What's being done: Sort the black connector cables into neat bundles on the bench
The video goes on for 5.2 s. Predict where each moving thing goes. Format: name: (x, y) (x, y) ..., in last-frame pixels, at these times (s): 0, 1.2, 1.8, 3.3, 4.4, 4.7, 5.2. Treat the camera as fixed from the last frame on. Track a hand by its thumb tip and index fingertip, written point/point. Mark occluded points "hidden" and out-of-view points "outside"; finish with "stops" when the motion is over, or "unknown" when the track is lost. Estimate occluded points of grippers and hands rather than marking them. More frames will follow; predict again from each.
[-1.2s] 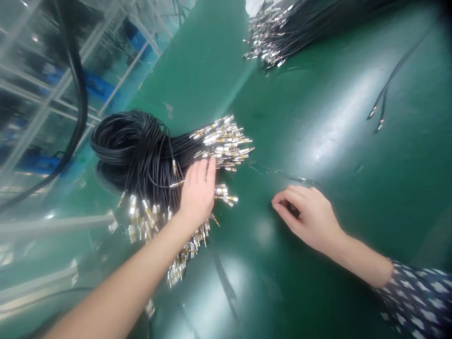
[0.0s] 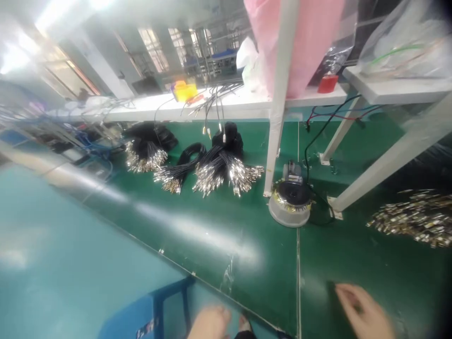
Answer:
left hand: outside/(230, 325) (204, 187)/(202, 178) (205, 182)/(205, 177) (222, 174)/(235, 169) (238, 180)/(240, 184) (233, 181)/(233, 185) (234, 181)/(235, 186)
right hand: (342, 295)/(339, 294) (238, 215)/(239, 217) (239, 214)/(240, 218) (242, 212)/(238, 214) (252, 188)/(251, 186) (249, 187)/(248, 188) (248, 188)/(245, 189)

